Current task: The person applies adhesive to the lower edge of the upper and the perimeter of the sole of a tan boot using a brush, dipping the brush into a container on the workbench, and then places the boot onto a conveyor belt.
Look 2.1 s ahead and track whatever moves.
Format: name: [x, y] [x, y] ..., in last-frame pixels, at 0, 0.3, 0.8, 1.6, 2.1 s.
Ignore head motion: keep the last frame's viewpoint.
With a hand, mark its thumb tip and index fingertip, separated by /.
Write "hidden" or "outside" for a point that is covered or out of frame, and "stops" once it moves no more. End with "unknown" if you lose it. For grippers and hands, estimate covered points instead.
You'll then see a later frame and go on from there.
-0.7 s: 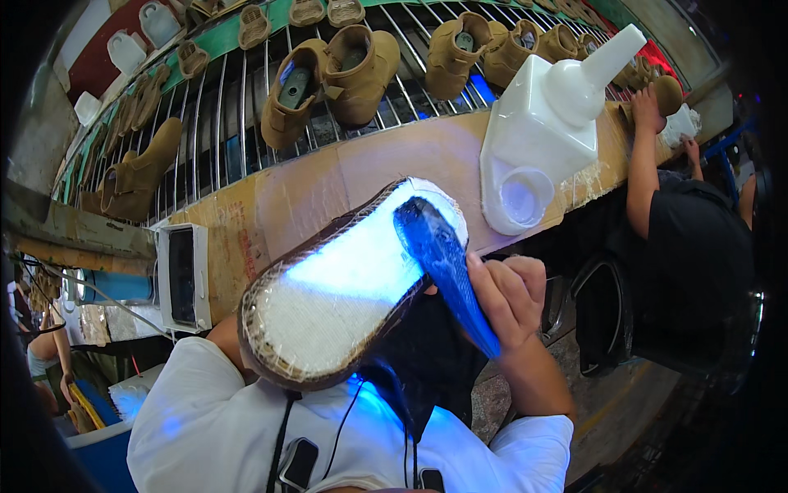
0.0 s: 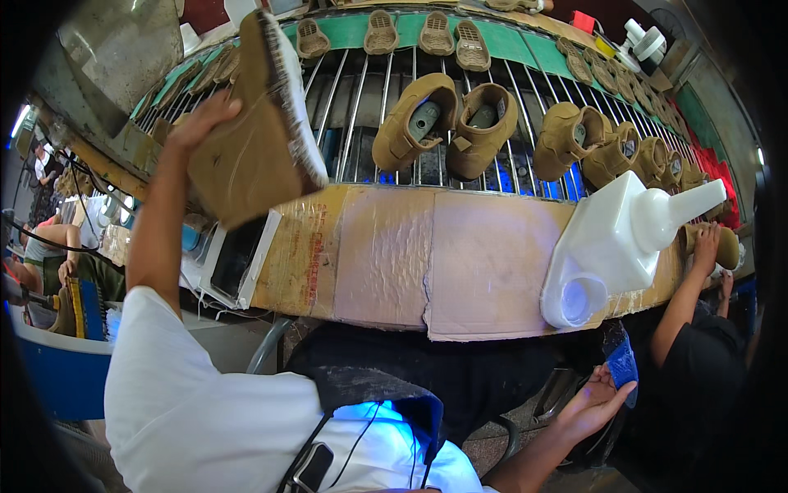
tan boot with white underside: [256, 129] [331, 112] [401, 139] stops
blue adhesive brush: [619, 360] [639, 355] [634, 292] stops
white funnel-shaped glue container cap: [667, 212] [667, 212] [667, 212] [660, 191] [534, 224]
left hand: [245, 106]/[263, 96] [312, 119]/[310, 98] [358, 51]/[361, 34] [690, 181]/[682, 161] [517, 243]/[521, 196]
right hand: [632, 385]/[622, 366] [640, 381]/[632, 369] [633, 301]/[629, 298] [609, 326]/[608, 317] [588, 281]/[597, 283]

